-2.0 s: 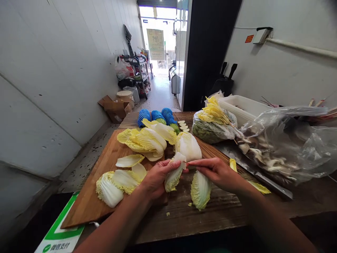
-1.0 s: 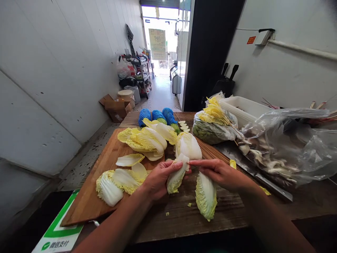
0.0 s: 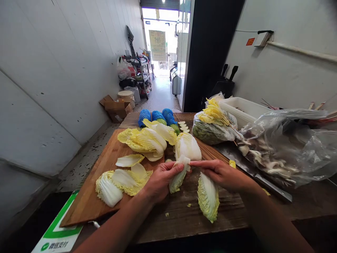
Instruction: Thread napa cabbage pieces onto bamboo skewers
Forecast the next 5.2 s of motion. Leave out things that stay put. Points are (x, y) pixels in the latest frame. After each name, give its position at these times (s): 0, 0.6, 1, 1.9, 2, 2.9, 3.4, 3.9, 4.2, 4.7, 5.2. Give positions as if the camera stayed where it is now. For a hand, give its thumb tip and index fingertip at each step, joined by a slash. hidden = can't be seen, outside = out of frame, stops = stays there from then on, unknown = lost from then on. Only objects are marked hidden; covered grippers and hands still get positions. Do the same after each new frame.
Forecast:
napa cabbage leaf: (208, 197) (207, 197) (205, 197) (199, 174) (199, 176) (202, 185) (204, 186) (203, 188) (203, 188) (202, 189) (201, 191)
napa cabbage leaf: (179, 176) (178, 176) (178, 176) (177, 170) (177, 171) (174, 169) (176, 171) (177, 172) (177, 173) stops
left hand: (184, 166)/(189, 168) (185, 166)/(190, 168) (184, 166)/(189, 169) (181, 161)/(185, 162) (182, 162)/(186, 162) (180, 160)/(183, 161) (179, 160)/(184, 160) (181, 161)/(185, 162) (182, 163)/(186, 163) stops
right hand: (201, 170)/(187, 163) (199, 170)/(187, 163) (197, 170)/(186, 164) (199, 166)/(195, 168) (197, 167)/(191, 165) (196, 167)/(187, 160) (198, 166)/(188, 161) (196, 168)/(187, 163) stops

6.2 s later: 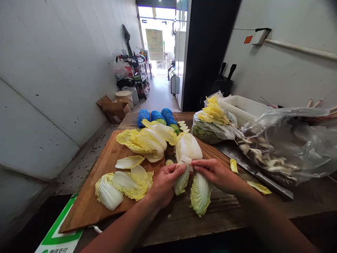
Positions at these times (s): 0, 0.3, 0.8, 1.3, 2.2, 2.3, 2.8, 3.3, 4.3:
bamboo skewer: hidden hidden hidden (192, 164) (191, 152) (191, 156) (194, 155) (195, 153) (190, 154)
napa cabbage leaf: (200, 194) (199, 192) (197, 187) (200, 178) (194, 177) (193, 172) (199, 186) (199, 184) (198, 179)
napa cabbage leaf: (182, 176) (181, 176) (180, 176) (181, 174) (182, 166) (183, 163) (187, 172) (188, 170) (186, 170)
napa cabbage leaf: (126, 183) (126, 183) (126, 183) (126, 183) hidden hidden hidden (132, 169) (170, 165)
left hand: (188, 167)/(192, 170) (187, 165)/(191, 166) (186, 163)/(189, 163) (185, 164)/(188, 166) (146, 194)/(149, 178) (136, 203)/(143, 190) (120, 192)/(128, 180) (118, 179)/(121, 178) (177, 150)/(174, 148)
right hand: (193, 169)/(185, 167) (193, 169)/(185, 167) (194, 168)/(187, 167) (198, 167)/(198, 173) (199, 162)/(192, 158) (199, 166)/(193, 160) (201, 164)/(196, 161) (200, 163)/(195, 162) (199, 159)/(191, 155)

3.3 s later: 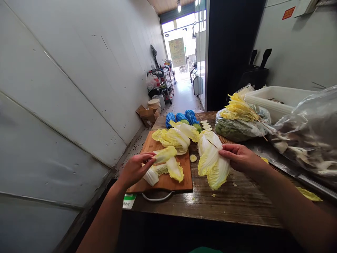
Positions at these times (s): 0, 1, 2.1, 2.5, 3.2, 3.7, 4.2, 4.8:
bamboo skewer: (214, 145) (210, 146) (210, 152) stops
napa cabbage leaf: (218, 171) (218, 167) (224, 174) (224, 176) (226, 177) (227, 179) (227, 181) (226, 182)
napa cabbage leaf: (207, 159) (206, 159) (210, 164) (210, 165) (212, 165) (212, 165) (212, 166) (211, 168)
napa cabbage leaf: (165, 155) (192, 152) (194, 158) (194, 157) (195, 158) (195, 158) (196, 160) (197, 161)
left hand: (156, 160)/(158, 160) (197, 141)/(196, 141) (199, 149)/(203, 149) (198, 149)/(203, 149) (199, 151)/(204, 151) (200, 151)/(204, 151) (202, 153)/(206, 153) (202, 154)/(207, 154)
right hand: (219, 153)/(214, 153) (217, 150)/(211, 147) (215, 155)/(212, 158) (215, 155)/(212, 158) (217, 156)/(214, 161) (217, 157)/(213, 160) (216, 157)/(213, 161) (215, 157)/(211, 158)

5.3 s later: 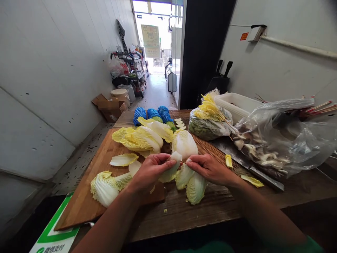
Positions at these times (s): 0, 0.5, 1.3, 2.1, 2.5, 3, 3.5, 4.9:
bamboo skewer: (184, 162) (184, 163) (184, 165) (184, 164) (185, 157) (184, 160) (184, 161) (181, 128)
napa cabbage leaf: (196, 188) (199, 197) (205, 201) (199, 198) (193, 175) (193, 176) (188, 175) (168, 141)
napa cabbage leaf: (184, 176) (184, 183) (188, 188) (183, 185) (181, 170) (182, 174) (178, 171) (170, 126)
napa cabbage leaf: (171, 169) (171, 172) (173, 176) (172, 176) (168, 167) (170, 173) (167, 167) (169, 111)
left hand: (178, 162)/(180, 163) (178, 163)/(181, 164) (181, 166)/(184, 171) (181, 165)/(184, 166) (175, 157)/(178, 157) (178, 162)/(181, 160) (176, 159)/(179, 154) (183, 140)/(183, 139)
right hand: (188, 165)/(189, 172) (187, 166)/(185, 170) (187, 167)/(187, 173) (186, 166)/(186, 170) (194, 159)/(198, 169) (194, 163)/(189, 167) (194, 167)/(188, 165) (189, 164)/(188, 176)

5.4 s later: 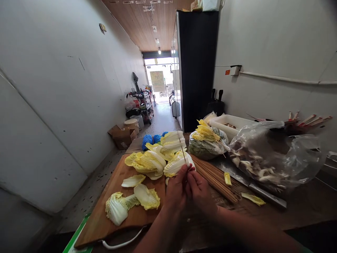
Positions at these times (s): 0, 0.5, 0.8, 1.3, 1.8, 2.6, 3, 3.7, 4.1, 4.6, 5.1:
bamboo skewer: (183, 153) (172, 159) (163, 171) (164, 183) (167, 179) (170, 181) (171, 175) (190, 147) (184, 156) (181, 159) (183, 160)
napa cabbage leaf: (175, 166) (175, 169) (172, 181) (169, 190) (173, 186) (175, 193) (176, 186) (189, 161) (182, 165) (181, 168) (183, 173)
napa cabbage leaf: (172, 148) (160, 156) (152, 174) (148, 187) (156, 182) (161, 189) (163, 185) (184, 150) (175, 157) (173, 161) (175, 165)
napa cabbage leaf: (171, 138) (155, 146) (143, 163) (140, 175) (145, 171) (146, 181) (152, 176) (180, 140) (171, 150) (169, 154) (170, 157)
napa cabbage leaf: (147, 197) (147, 197) (147, 197) (147, 197) (147, 197) (147, 197) (147, 197) (147, 197) (153, 180) (141, 175) (136, 191)
left hand: (186, 165)/(188, 164) (147, 162)/(136, 145) (139, 175)/(147, 165) (149, 185)/(152, 179) (144, 174)/(146, 166) (153, 177)/(151, 175) (156, 173)/(161, 164) (133, 194)/(140, 189) (142, 191)/(144, 189) (132, 167)/(135, 167) (142, 185)/(146, 176)
right hand: (187, 175)/(188, 186) (185, 178)/(183, 187) (183, 187)/(185, 198) (182, 195)/(185, 205) (185, 189)/(188, 200) (184, 190)/(190, 201) (186, 185)/(189, 197) (198, 168)/(196, 175) (191, 169)/(192, 178) (192, 169)/(195, 179) (194, 172)/(198, 182)

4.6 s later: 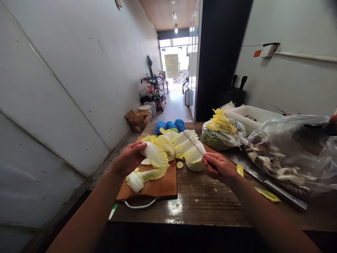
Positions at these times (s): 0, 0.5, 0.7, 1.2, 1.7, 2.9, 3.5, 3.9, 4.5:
bamboo skewer: (194, 144) (196, 145) (198, 147) (201, 143) (194, 149) (188, 159) stops
napa cabbage leaf: (194, 153) (195, 157) (196, 158) (198, 154) (194, 167) (197, 179) (200, 180) (200, 181) (201, 182)
napa cabbage leaf: (186, 145) (187, 150) (188, 149) (193, 144) (185, 159) (187, 173) (190, 170) stops
napa cabbage leaf: (182, 138) (183, 141) (183, 141) (189, 135) (179, 149) (178, 167) (181, 164) stops
napa cabbage leaf: (155, 155) (151, 167) (167, 180) stops
small napa cabbage leaf: hidden hidden hidden (152, 159) (165, 144) (169, 155) stops
left hand: (148, 146)/(150, 146) (157, 163)/(160, 156) (159, 165)/(162, 159) (148, 161)/(150, 162) (162, 146)/(164, 138) (175, 149)/(176, 153) (175, 152)/(177, 152) stops
right hand: (205, 155)/(206, 164) (207, 158)/(209, 168) (208, 158)/(211, 168) (207, 159)/(212, 169) (204, 163)/(210, 177) (197, 163)/(194, 164) (199, 161)/(196, 163) stops

